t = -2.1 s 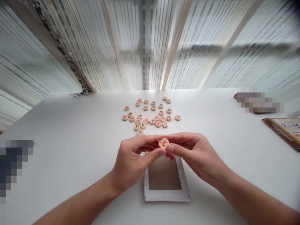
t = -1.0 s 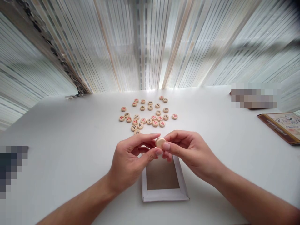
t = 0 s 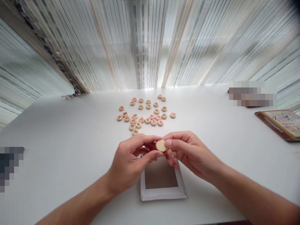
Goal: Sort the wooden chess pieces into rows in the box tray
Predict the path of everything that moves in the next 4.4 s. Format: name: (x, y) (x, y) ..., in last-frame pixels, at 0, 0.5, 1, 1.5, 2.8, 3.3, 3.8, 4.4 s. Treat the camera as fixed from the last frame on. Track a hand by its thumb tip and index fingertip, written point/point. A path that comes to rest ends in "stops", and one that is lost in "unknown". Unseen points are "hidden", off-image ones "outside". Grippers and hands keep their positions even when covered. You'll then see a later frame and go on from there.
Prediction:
round wooden chess piece with red character: (161, 146) (161, 146) (162, 149) (159, 144) (154, 157) stops
left hand: (162, 152)/(163, 140) (162, 152)/(164, 141) (163, 155)/(169, 143) (160, 150)/(161, 139) (142, 135)/(147, 134) (143, 136)/(147, 133) (140, 130)/(143, 131) (117, 114)/(119, 112)
right hand: (161, 143)/(161, 152) (157, 159)/(159, 151) (157, 156)/(161, 154) (162, 139)/(156, 150) (159, 159)/(152, 159) (156, 157)/(154, 160) (158, 154)/(157, 157) (166, 136)/(170, 145)

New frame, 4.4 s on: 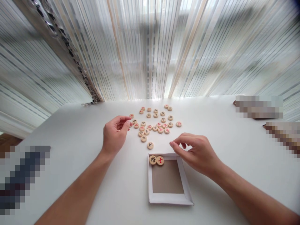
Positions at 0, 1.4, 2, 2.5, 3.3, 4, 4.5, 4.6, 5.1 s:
round wooden chess piece with red character: (141, 112) hidden (156, 138) (161, 146) (162, 145) (161, 147) (162, 145) stops
left hand: (130, 121)/(131, 119) (133, 128)/(137, 127) (152, 135)/(151, 142) (165, 149)/(164, 154) (164, 149)/(163, 147) (166, 151)/(165, 147) (166, 146)/(165, 144) (165, 145)/(165, 143) (163, 144)/(163, 140)

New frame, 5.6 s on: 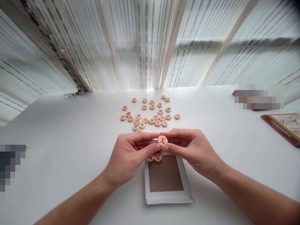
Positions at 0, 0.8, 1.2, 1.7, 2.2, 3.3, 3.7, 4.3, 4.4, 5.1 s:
left hand: (166, 148)/(164, 135) (166, 148)/(165, 137) (167, 146)/(165, 136) (166, 151)/(170, 141) (166, 146)/(165, 137) (169, 157)/(166, 144) (161, 148)/(160, 139) (163, 145)/(161, 137) (163, 144)/(161, 135) (164, 144)/(163, 133)
right hand: (161, 154)/(156, 135) (164, 139)/(156, 133) (162, 152)/(156, 134) (160, 150)/(163, 145) (163, 144)/(156, 136) (162, 153)/(161, 144) (163, 146)/(160, 139) (162, 149)/(162, 136) (162, 151)/(163, 135) (162, 140)/(153, 132)

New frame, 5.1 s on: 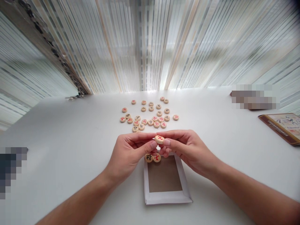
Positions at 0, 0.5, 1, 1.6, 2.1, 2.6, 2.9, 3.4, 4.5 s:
left hand: (162, 144)/(161, 134) (163, 147)/(160, 137) (163, 148)/(160, 139) (161, 144)/(162, 141) (161, 149)/(166, 142) (161, 149)/(166, 143) (160, 149)/(166, 144) (160, 149)/(165, 143) (158, 145)/(159, 138)
right hand: (159, 141)/(151, 133) (161, 144)/(155, 132) (161, 144)/(155, 133) (161, 143)/(156, 136) (160, 146)/(156, 137) (161, 147)/(156, 137) (160, 145)/(155, 138) (161, 147)/(156, 137) (160, 144)/(157, 134)

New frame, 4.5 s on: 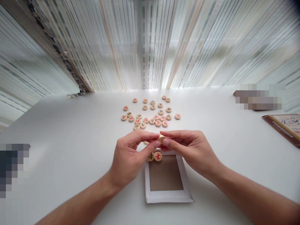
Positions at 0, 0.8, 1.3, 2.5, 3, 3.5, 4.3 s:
left hand: (160, 144)/(161, 137) (162, 145)/(163, 132) (162, 147)/(167, 136) (164, 149)/(166, 135) (166, 149)/(168, 135) (167, 147)/(170, 134) (166, 144)/(164, 136)
right hand: (163, 143)/(159, 133) (162, 145)/(157, 131) (161, 151)/(158, 138) (162, 145)/(156, 139) (162, 145)/(156, 139) (161, 152)/(155, 140) (159, 158)/(154, 133)

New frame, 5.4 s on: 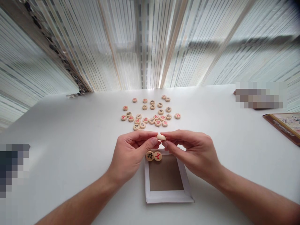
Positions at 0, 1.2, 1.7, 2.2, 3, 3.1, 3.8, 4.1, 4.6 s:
round wooden chess piece with red character: (161, 137) (161, 143) (161, 156) (158, 156) stops
left hand: (162, 139)/(161, 135) (163, 143)/(160, 138) (149, 133)/(152, 133) (150, 134)/(154, 133) (149, 132)/(152, 132) (144, 127)/(146, 127) (126, 116)/(127, 116) (128, 119)/(130, 119) (131, 122)/(135, 122)
right hand: (163, 143)/(159, 136) (162, 146)/(159, 142) (164, 157)/(160, 158) (161, 159)/(158, 159) (162, 159)/(158, 158) (162, 155)/(159, 153) (172, 122)/(174, 131) (170, 122)/(171, 130) (171, 108)/(169, 111)

